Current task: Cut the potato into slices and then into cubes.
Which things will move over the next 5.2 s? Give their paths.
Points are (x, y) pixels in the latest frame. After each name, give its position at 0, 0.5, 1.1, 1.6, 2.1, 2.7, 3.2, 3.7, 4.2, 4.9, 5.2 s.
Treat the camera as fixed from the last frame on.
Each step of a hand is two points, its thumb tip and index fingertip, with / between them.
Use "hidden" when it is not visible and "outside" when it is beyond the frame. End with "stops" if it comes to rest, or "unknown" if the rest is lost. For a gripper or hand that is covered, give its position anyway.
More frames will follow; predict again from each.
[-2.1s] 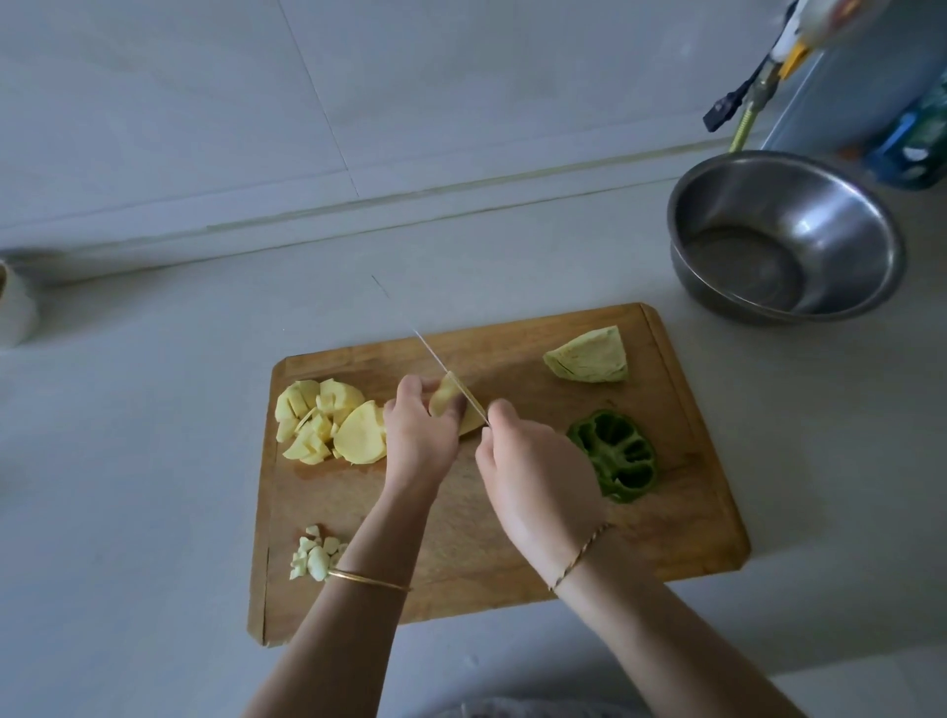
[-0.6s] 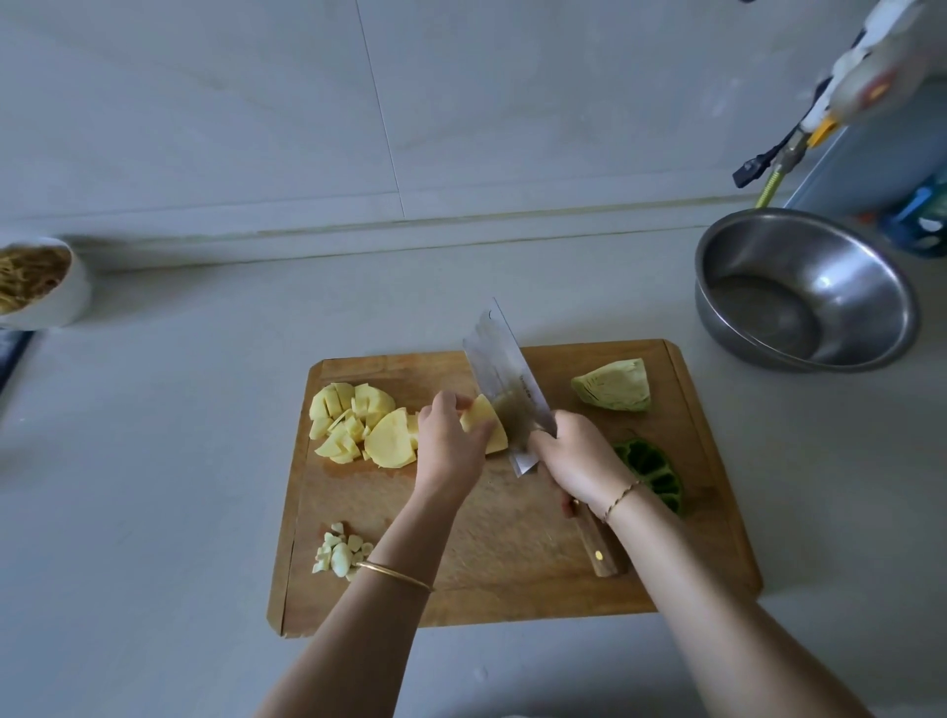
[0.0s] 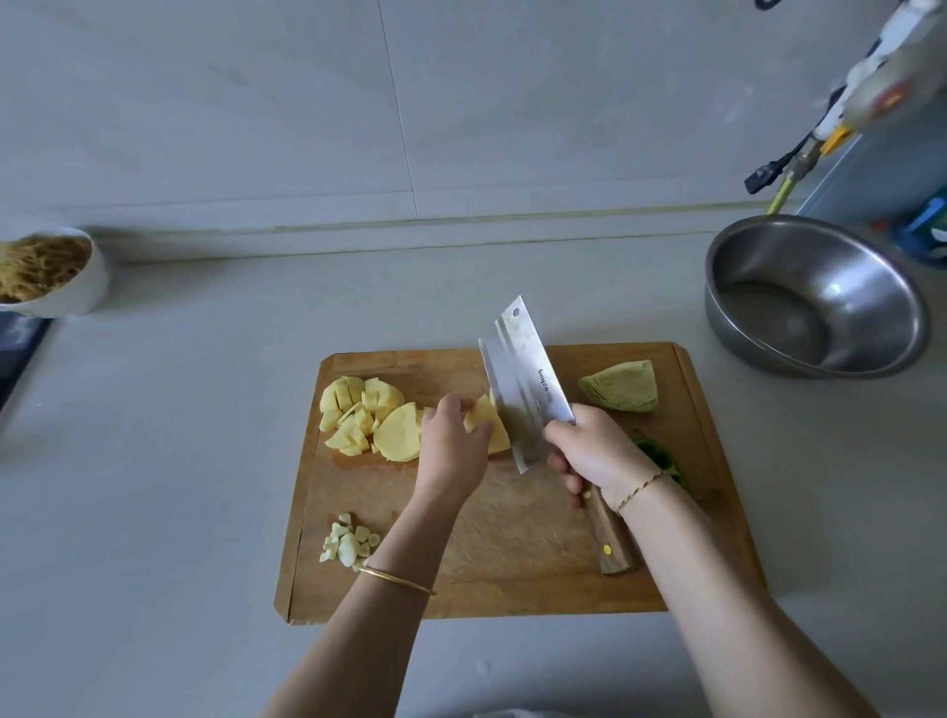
cleaver with wooden handle: (531, 388) (559, 383) (507, 378) (493, 376) (481, 371) (502, 386) (531, 368) (497, 383) (487, 383) (484, 383) (520, 380)
right hand: (553, 432)/(541, 435) (580, 425)/(567, 418) (539, 427)/(535, 435) (530, 420)/(531, 437) (514, 411)/(508, 412) (529, 435)/(531, 449) (564, 418)/(553, 419) (533, 434)/(535, 456) (525, 424)/(524, 427) (506, 431)/(512, 440) (549, 429)/(547, 435)

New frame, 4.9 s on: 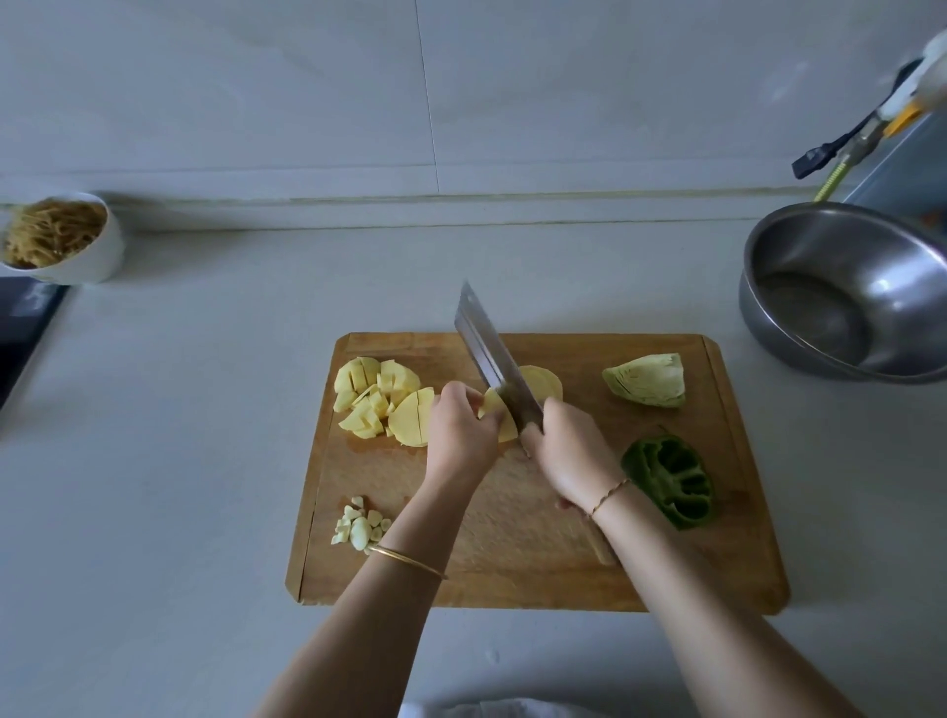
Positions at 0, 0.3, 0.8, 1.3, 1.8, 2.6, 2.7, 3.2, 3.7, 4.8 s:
cleaver with wooden handle: (505, 370) (543, 369) (524, 374) (511, 374) (497, 373) (507, 381) (508, 381) (530, 371) (511, 371) (499, 370)
right hand: (526, 421)/(532, 431) (572, 422)/(569, 427) (559, 429)/(555, 449) (552, 425)/(550, 441) (532, 418)/(535, 440) (539, 430)/(536, 442) (536, 429)/(534, 442) (570, 419)/(564, 431) (551, 427)/(558, 448) (543, 419)/(534, 424)

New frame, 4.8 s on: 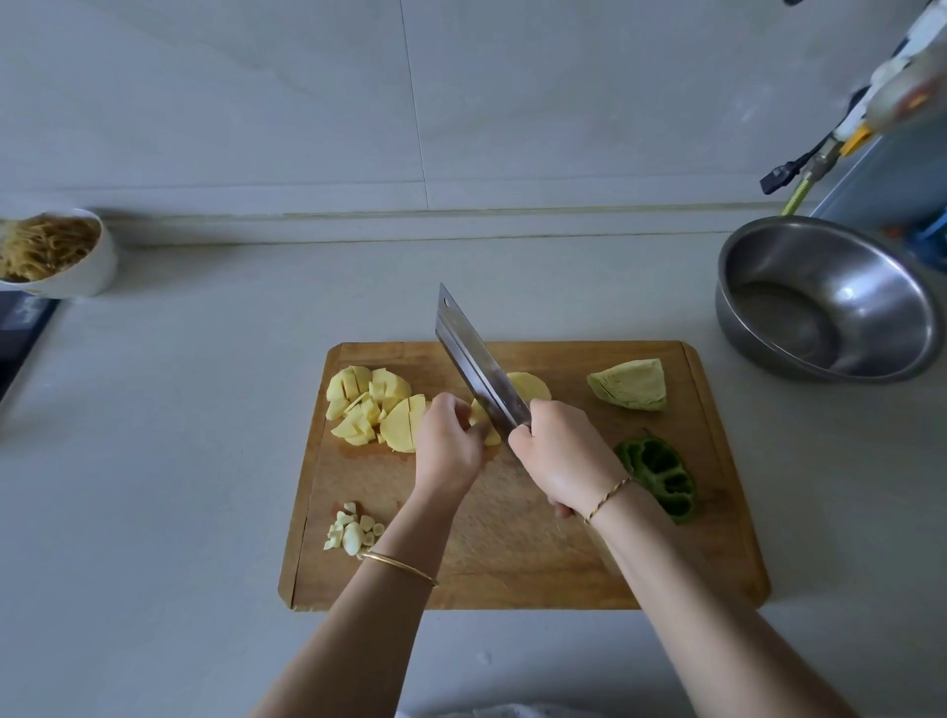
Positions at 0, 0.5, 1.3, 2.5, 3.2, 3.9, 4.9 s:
cleaver with wooden handle: (487, 375) (471, 371) (505, 369) (487, 373) (462, 371) (542, 343) (565, 347)
stack of round potato slices: (528, 389) (528, 389) (528, 389) (528, 389) (528, 389) (528, 389) (549, 387)
left hand: (485, 418)/(468, 410) (478, 420)/(470, 408) (487, 417)/(470, 408) (478, 419)/(465, 409) (471, 423)/(468, 414) (499, 425)/(480, 404) (534, 428)/(520, 346)
right hand: (530, 421)/(522, 427) (495, 419)/(498, 428) (540, 417)/(536, 423) (522, 420)/(524, 442) (489, 417)/(492, 427) (569, 398)/(566, 407) (586, 397)/(586, 415)

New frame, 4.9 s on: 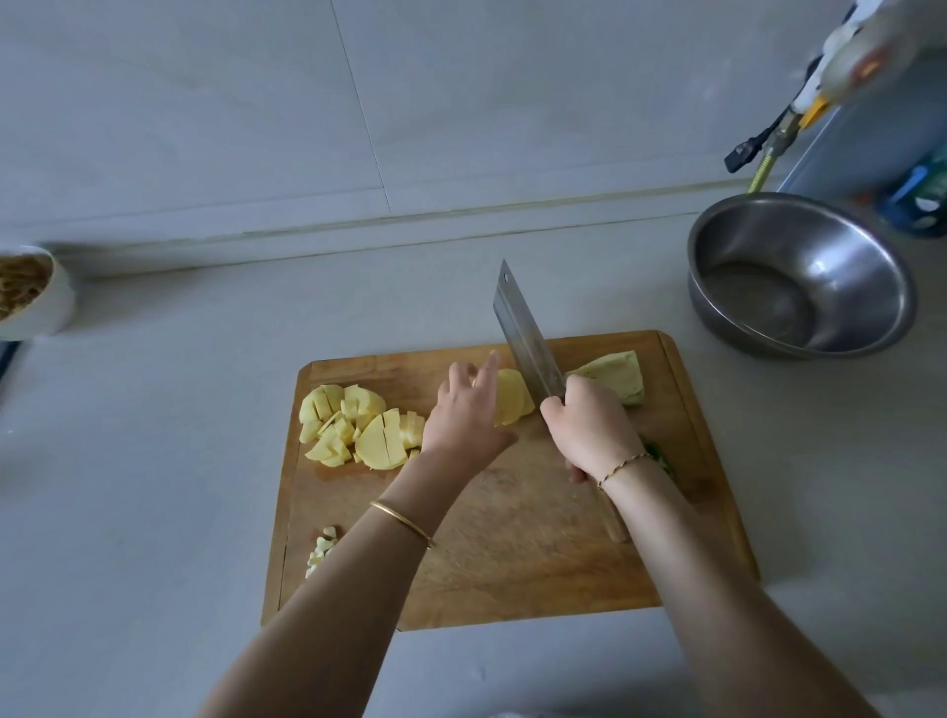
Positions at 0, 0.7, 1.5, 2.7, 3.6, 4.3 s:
cleaver with wooden handle: (534, 349) (512, 365) (478, 397) (463, 398) (451, 402) (502, 379)
peeled potato chunk: hidden (482, 435) (475, 448) stops
stack of round potato slices: (512, 397) (480, 413) stops
left hand: (513, 432)/(492, 350) (488, 457)/(471, 406) (488, 469)/(455, 419) (468, 441)/(453, 433) (463, 446)/(456, 442) (458, 449)/(446, 428)
right hand: (560, 398)/(560, 417) (543, 410)/(547, 435) (520, 438)/(526, 461) (510, 438)/(510, 452) (496, 443)/(497, 459) (548, 427)/(556, 443)

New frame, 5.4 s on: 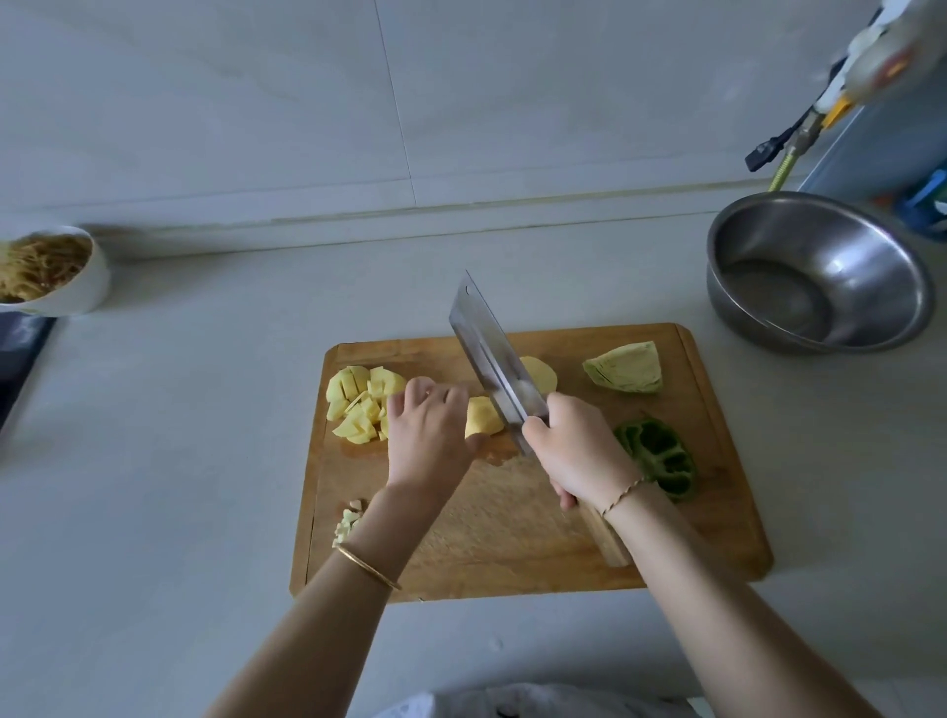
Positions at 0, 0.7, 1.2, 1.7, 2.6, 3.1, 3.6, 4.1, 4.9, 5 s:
cleaver with wooden handle: (505, 367) (479, 372) (492, 365) (475, 367) (524, 344) (562, 333) (585, 318) (585, 318) (569, 349) (559, 352)
peeled potato chunk: (482, 417) (466, 412) (463, 419) (461, 420) (472, 419) (471, 416) stops
stack of round potato slices: (539, 376) (539, 376) (539, 376) (539, 376) (539, 376) (539, 376) (560, 360) (555, 362) (563, 384) (562, 385)
left hand: (485, 428)/(463, 398) (481, 449)/(464, 435) (469, 429)/(459, 413) (464, 443)/(456, 435) (464, 426)/(453, 409) (477, 412)/(490, 415) (537, 407)/(542, 342) (522, 402)/(528, 350) (558, 425)/(515, 374) (552, 422)/(515, 375)
right hand: (536, 415)/(539, 435) (506, 418)/(508, 424) (523, 413)/(524, 430) (507, 410)/(503, 418) (553, 409)/(558, 417) (589, 397)/(584, 404) (604, 378)/(608, 391) (601, 375)/(606, 393) (591, 397)/(598, 417) (583, 398)/(593, 420)

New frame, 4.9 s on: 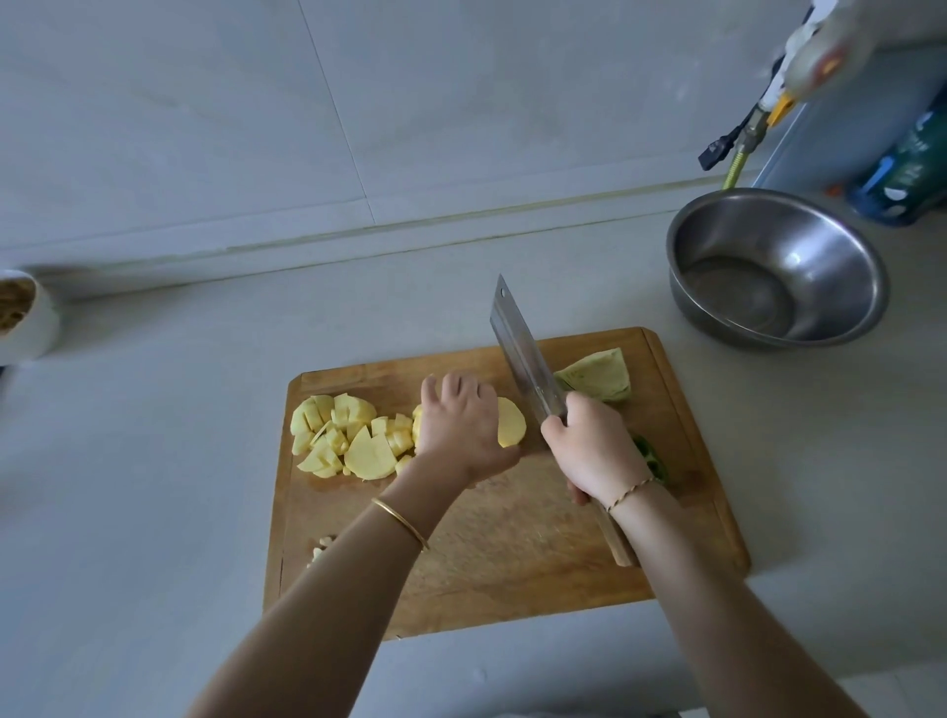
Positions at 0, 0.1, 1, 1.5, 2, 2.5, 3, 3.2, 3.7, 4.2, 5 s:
cleaver with wooden handle: (531, 366) (522, 370) (512, 377) (492, 387) (494, 389) (544, 332) (532, 349) (510, 367) (494, 376) (492, 360) (518, 358)
stack of round potato slices: (506, 422) (506, 422) (496, 429) (487, 432) (485, 433) (501, 436) (498, 413) (492, 413) (485, 414) stops
left hand: (529, 441)/(484, 392) (523, 439)/(484, 392) (514, 446)/(470, 398) (510, 439)/(472, 410) (511, 444)/(473, 409) (481, 440)/(530, 396) (509, 429)/(478, 384) (500, 425)/(475, 388) (494, 425)/(471, 390) (482, 425)/(467, 398) (483, 429)/(467, 392)
right hand: (557, 413)/(565, 434) (550, 414)/(560, 437) (542, 423)/(546, 445) (527, 426)/(525, 423) (529, 432)/(537, 453) (571, 389)/(581, 413) (561, 401)/(573, 425) (541, 414)/(544, 440) (525, 420)/(525, 436) (524, 415)/(523, 428) (537, 408)/(537, 426)

